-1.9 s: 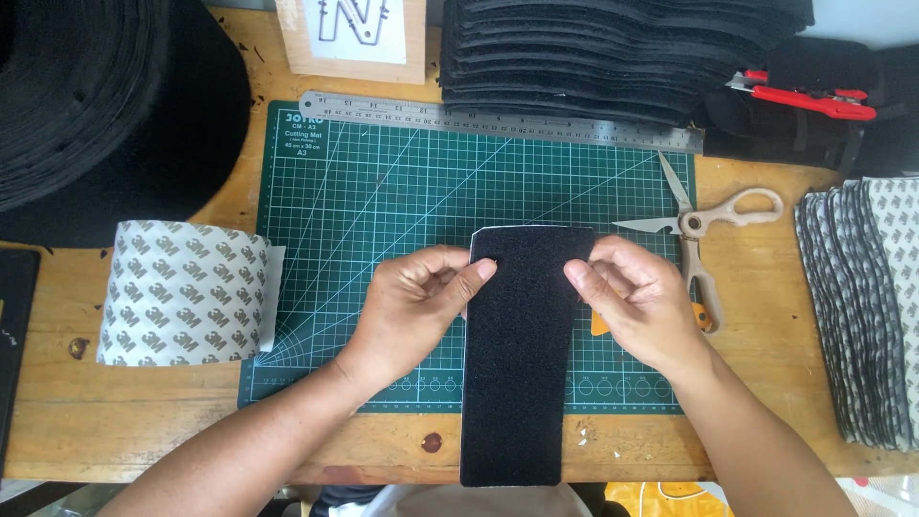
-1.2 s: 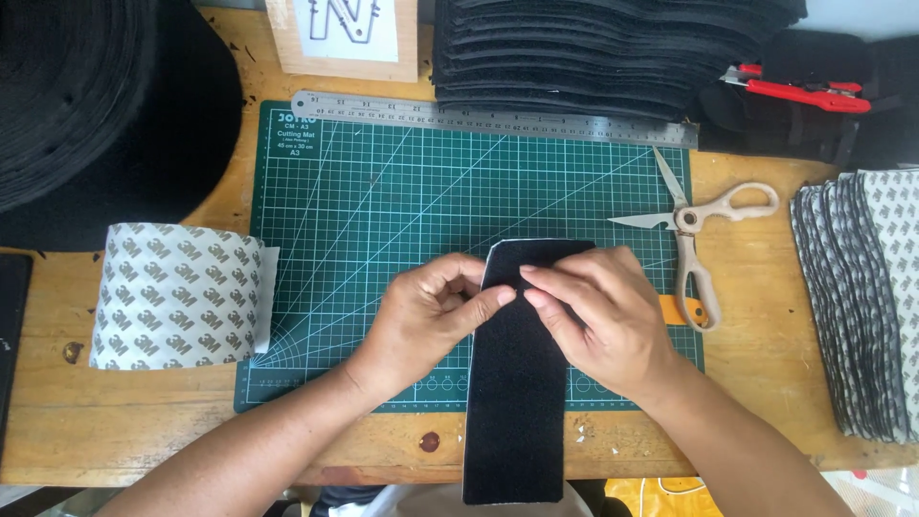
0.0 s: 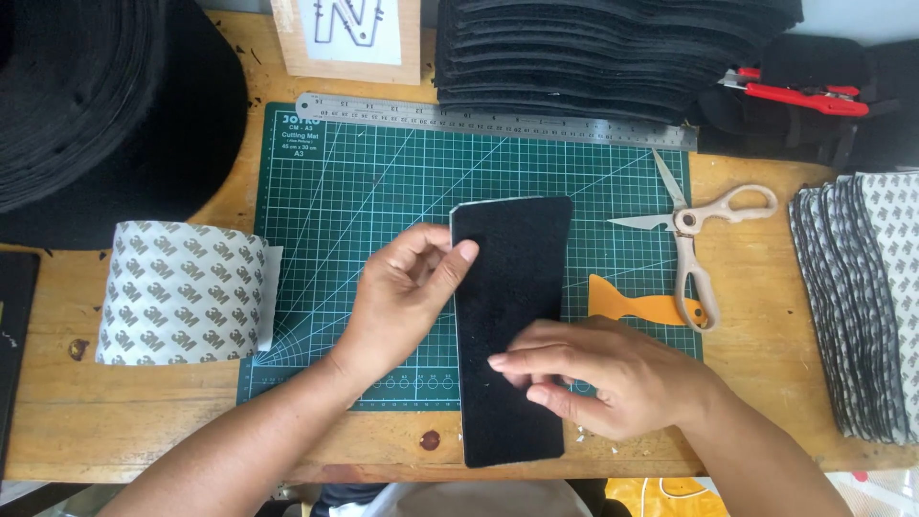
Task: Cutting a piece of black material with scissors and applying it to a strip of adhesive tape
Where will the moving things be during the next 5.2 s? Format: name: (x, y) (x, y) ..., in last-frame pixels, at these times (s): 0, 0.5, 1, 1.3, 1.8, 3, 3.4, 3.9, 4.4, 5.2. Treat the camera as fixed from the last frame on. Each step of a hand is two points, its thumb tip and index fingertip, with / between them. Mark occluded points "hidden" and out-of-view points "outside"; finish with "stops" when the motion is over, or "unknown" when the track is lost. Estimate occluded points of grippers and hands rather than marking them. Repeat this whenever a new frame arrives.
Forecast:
black fabric piece with white 3M backing: (510, 327) (503, 299) (491, 267) (490, 244) (529, 257) outside outside outside outside outside
left hand: (470, 255)/(464, 252) (451, 239)/(444, 245) (423, 213)/(417, 223) (408, 203)/(401, 199) (424, 228)/(427, 212) outside (897, 195)/(903, 198) outside outside outside
right hand: (531, 393)/(496, 361) (495, 382)/(483, 318) (546, 435)/(573, 438) (534, 436)/(583, 430) (616, 315)/(616, 279) outside (918, 410)/outside (918, 417)/outside (914, 421)/outside outside

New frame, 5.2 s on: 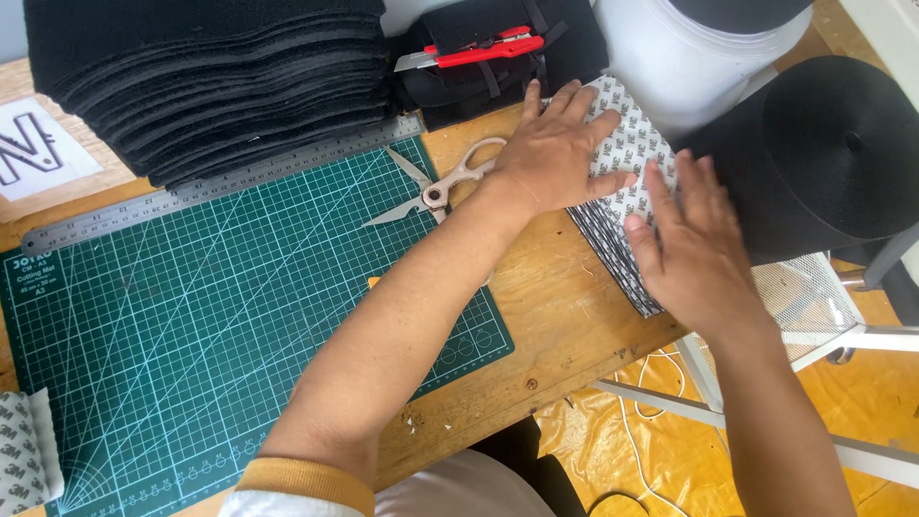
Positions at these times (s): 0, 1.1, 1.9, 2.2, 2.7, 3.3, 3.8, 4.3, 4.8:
orange plastic scraper: (375, 283) (375, 283) (375, 283) (375, 283) (375, 283) (375, 283) (394, 272) (399, 304) (210, 262)
left hand: (635, 179)/(621, 113) (657, 127)/(648, 91) (529, 86)/(546, 89) (410, 267)/(405, 281) (83, 393)/(103, 381) outside outside outside (190, 438)/(187, 437)
right hand: (631, 215)/(651, 162) (643, 220)/(661, 169) (652, 214)/(693, 160) (533, 220)/(540, 173) (272, 274)/(281, 269) (339, 245)/(329, 230) (409, 286)/(421, 256) (419, 317)/(435, 300) (261, 283)/(217, 246)

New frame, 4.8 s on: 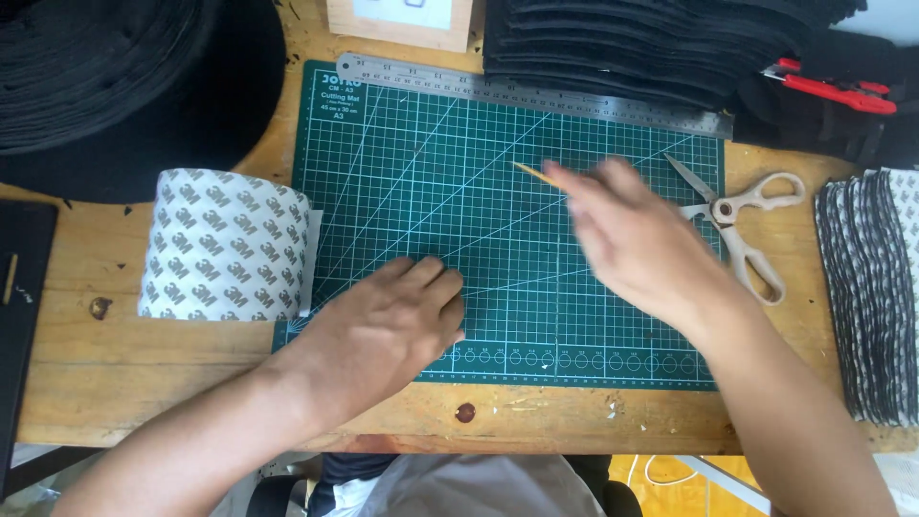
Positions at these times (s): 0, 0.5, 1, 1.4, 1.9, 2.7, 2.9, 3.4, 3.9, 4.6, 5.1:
orange plastic scraper: (546, 178) (428, 129) (510, 180) (426, 96) (508, 218) (553, 273) (652, 402) (664, 449) (525, 440) (672, 309) (780, 364)
left hand: (454, 329)/(437, 325) (458, 333)/(442, 316) (450, 282)/(427, 296) (450, 289)/(427, 293) (450, 276)/(426, 283) (456, 287)/(445, 253) (458, 288)/(445, 252) (454, 293)/(446, 252) stops
right hand: (573, 219)/(544, 163) (460, 150)/(441, 161) (536, 208)/(516, 195) (441, 121)/(455, 128) (517, 235)/(510, 235) (578, 303)/(546, 282) (731, 421)/(638, 408) outside/(657, 474) (572, 466)/(522, 455) (672, 328)/(669, 311) (797, 383)/(763, 349)

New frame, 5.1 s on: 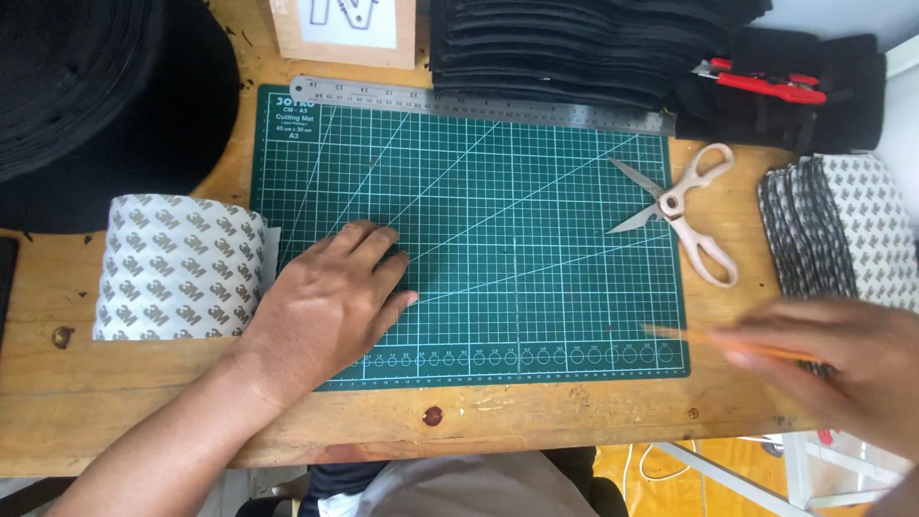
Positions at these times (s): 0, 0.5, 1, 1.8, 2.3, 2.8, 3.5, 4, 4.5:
orange plastic scraper: (718, 342) (666, 216) (719, 317) (645, 174) (649, 190) stops
beige-handled scissors: (671, 204) (684, 183) (688, 171) (684, 169) stops
roll of white 3M adhesive tape: (181, 269) (181, 269) (181, 269) (181, 269) (181, 269) (176, 260) (159, 261) (145, 259) (139, 263)
left hand: (417, 299)/(401, 261) (416, 300)/(403, 257) (416, 304)/(403, 257) (415, 304)/(405, 259) (387, 265)/(368, 286) (232, 277)/(142, 215) (150, 268)/(93, 212) (207, 283)/(109, 229) (74, 268)/(84, 224)
right hand: (740, 360)/(708, 330) (677, 236)/(668, 221) (728, 335)/(703, 310) (668, 238)/(647, 201) (594, 219)/(586, 206) (368, 288)/(362, 287) (272, 281)/(268, 296) (294, 281)/(290, 291) (342, 284)/(340, 296)

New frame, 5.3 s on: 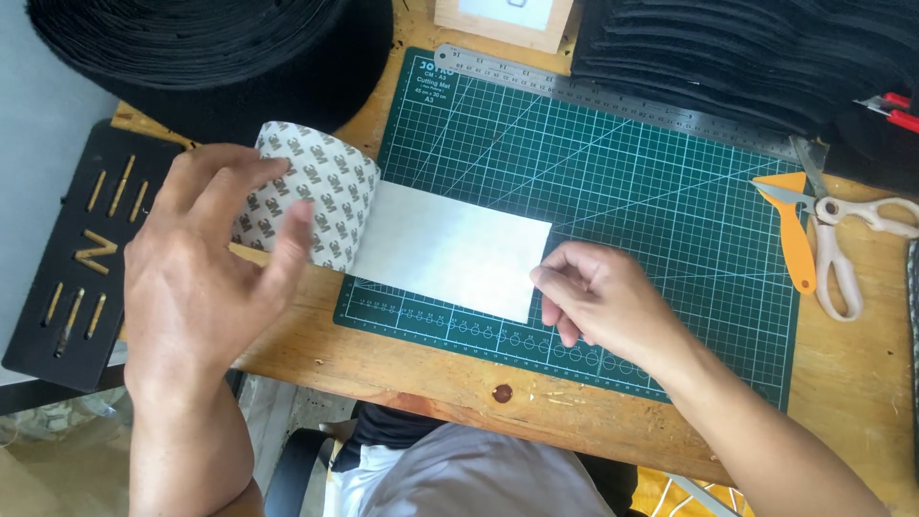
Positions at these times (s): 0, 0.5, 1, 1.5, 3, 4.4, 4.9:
roll of white 3M adhesive tape: (304, 197) (305, 198) (292, 200) (284, 204) (285, 209) hidden hidden
left hand: (304, 207)/(278, 167) (285, 200)/(261, 129) (309, 206)/(242, 165) (339, 214)/(254, 166) (295, 203)/(246, 160) unknown
right hand: (539, 284)/(536, 300) (572, 290)/(572, 307) (614, 298)/(610, 308) (661, 313)/(660, 332) (761, 342)/(758, 359) (768, 344)/(772, 358) (774, 349)/(782, 368)

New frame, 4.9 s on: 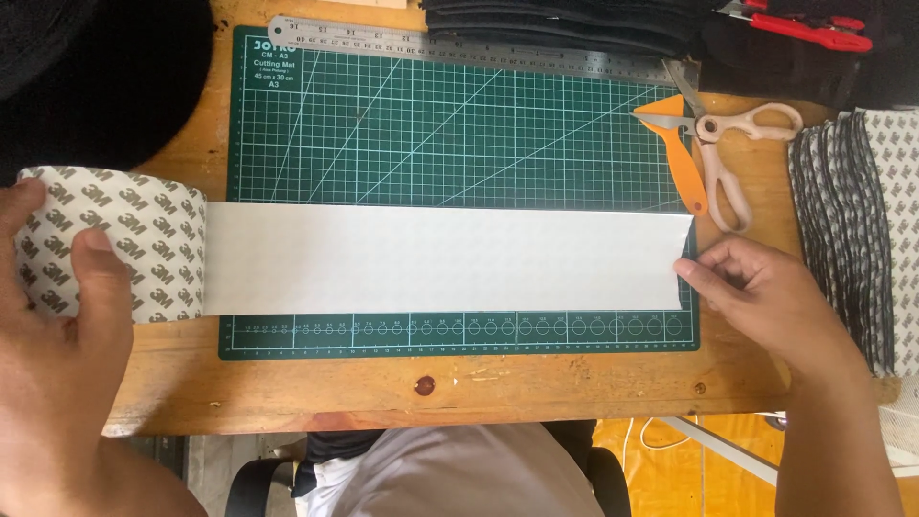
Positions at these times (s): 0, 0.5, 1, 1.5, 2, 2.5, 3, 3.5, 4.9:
roll of white 3M adhesive tape: hidden (110, 244) (114, 242) (115, 241) (118, 241) (121, 237) (127, 237) (125, 237) (147, 243)
right hand: (680, 270)/(690, 286) (684, 267)/(698, 286) (685, 269)/(695, 289) (691, 270)/(698, 291) (700, 264)/(705, 286) (707, 260)/(703, 279) (708, 252)/(711, 276) (707, 251)/(708, 272) (684, 306)/(688, 304)

